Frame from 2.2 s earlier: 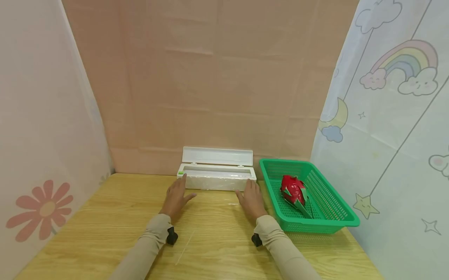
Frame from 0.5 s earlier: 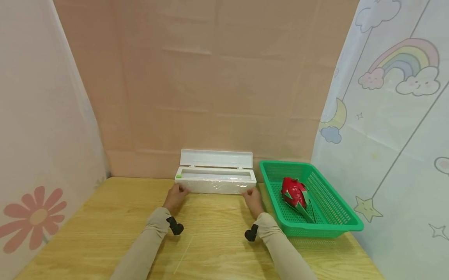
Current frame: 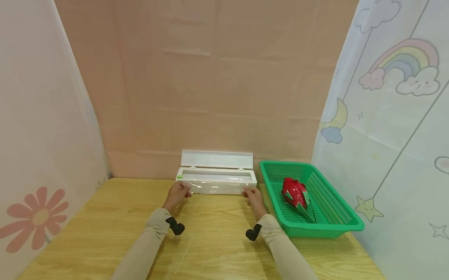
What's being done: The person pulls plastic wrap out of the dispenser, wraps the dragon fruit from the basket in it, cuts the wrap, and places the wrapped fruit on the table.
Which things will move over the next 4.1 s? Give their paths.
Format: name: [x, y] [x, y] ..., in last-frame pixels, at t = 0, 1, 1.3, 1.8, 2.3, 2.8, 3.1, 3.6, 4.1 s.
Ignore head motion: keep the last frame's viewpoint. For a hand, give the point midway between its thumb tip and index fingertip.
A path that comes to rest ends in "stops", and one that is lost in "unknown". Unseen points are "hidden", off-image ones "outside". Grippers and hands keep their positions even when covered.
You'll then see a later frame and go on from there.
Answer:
clear plastic wrap sheet: [216, 186] [217, 182] [217, 180] [217, 177] [218, 174] [218, 173] [218, 171] [218, 170] [215, 167]
left hand: [191, 190] [189, 186] [189, 181] [189, 171] [190, 166] [189, 162] [188, 160] [187, 158] [184, 154]
right hand: [248, 190] [253, 185] [254, 182] [254, 175] [255, 169] [256, 166] [256, 164] [256, 162] [255, 159]

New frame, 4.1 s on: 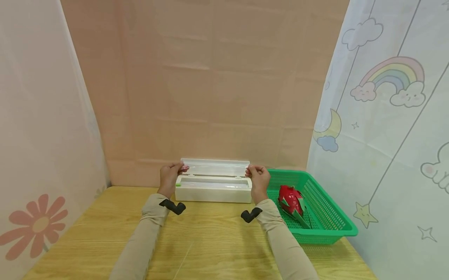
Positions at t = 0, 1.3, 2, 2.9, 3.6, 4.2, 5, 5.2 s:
clear plastic wrap sheet: [216, 175] [215, 173] [216, 172] [216, 170] [216, 168] [215, 170] [213, 191] [212, 200]
left hand: [185, 163] [183, 160] [184, 158] [182, 154] [181, 153] [179, 155] [172, 195] [171, 206]
right hand: [254, 166] [256, 162] [257, 160] [259, 156] [261, 156] [262, 159] [263, 199] [262, 217]

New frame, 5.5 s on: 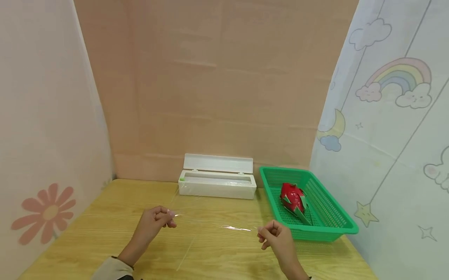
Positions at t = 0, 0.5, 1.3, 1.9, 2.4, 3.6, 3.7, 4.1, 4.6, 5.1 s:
clear plastic wrap sheet: [215, 204] [216, 214] stops
left hand: [176, 216] [181, 236] [180, 247] [177, 249] [178, 249] [174, 250] [174, 251] [173, 251] [172, 250] [172, 245]
right hand: [264, 233] [259, 252] [259, 261] [258, 258] [249, 252] [257, 271] [256, 270] [258, 271] [260, 279] [261, 262]

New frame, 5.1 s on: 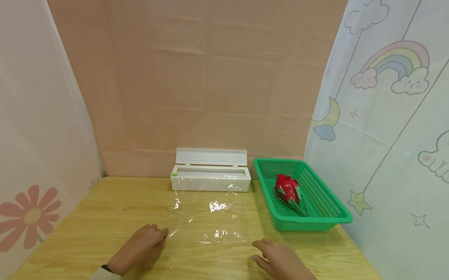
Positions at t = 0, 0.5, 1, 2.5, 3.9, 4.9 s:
left hand: [164, 245] [185, 230] [203, 219] [233, 203] [246, 201] [249, 198]
right hand: [256, 257] [263, 228] [273, 213] [291, 185] [297, 179] [293, 180]

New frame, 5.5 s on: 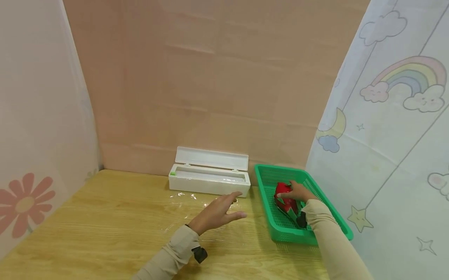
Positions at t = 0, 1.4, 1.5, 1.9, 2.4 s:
red dragon fruit: [286, 198] [285, 198] [285, 198] [285, 195] [286, 188]

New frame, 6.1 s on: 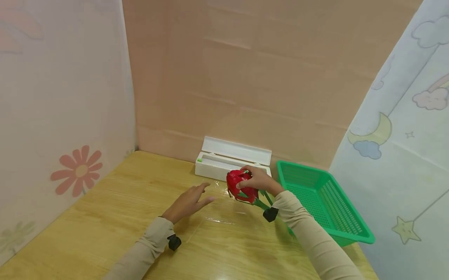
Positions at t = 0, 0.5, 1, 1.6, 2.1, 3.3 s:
red dragon fruit: [242, 186] [235, 193] [228, 196] stops
left hand: [215, 193] [207, 209] [203, 218] [203, 218] [203, 218] [205, 213]
right hand: [242, 180] [234, 188] [226, 193] [225, 193] [222, 192] [254, 213]

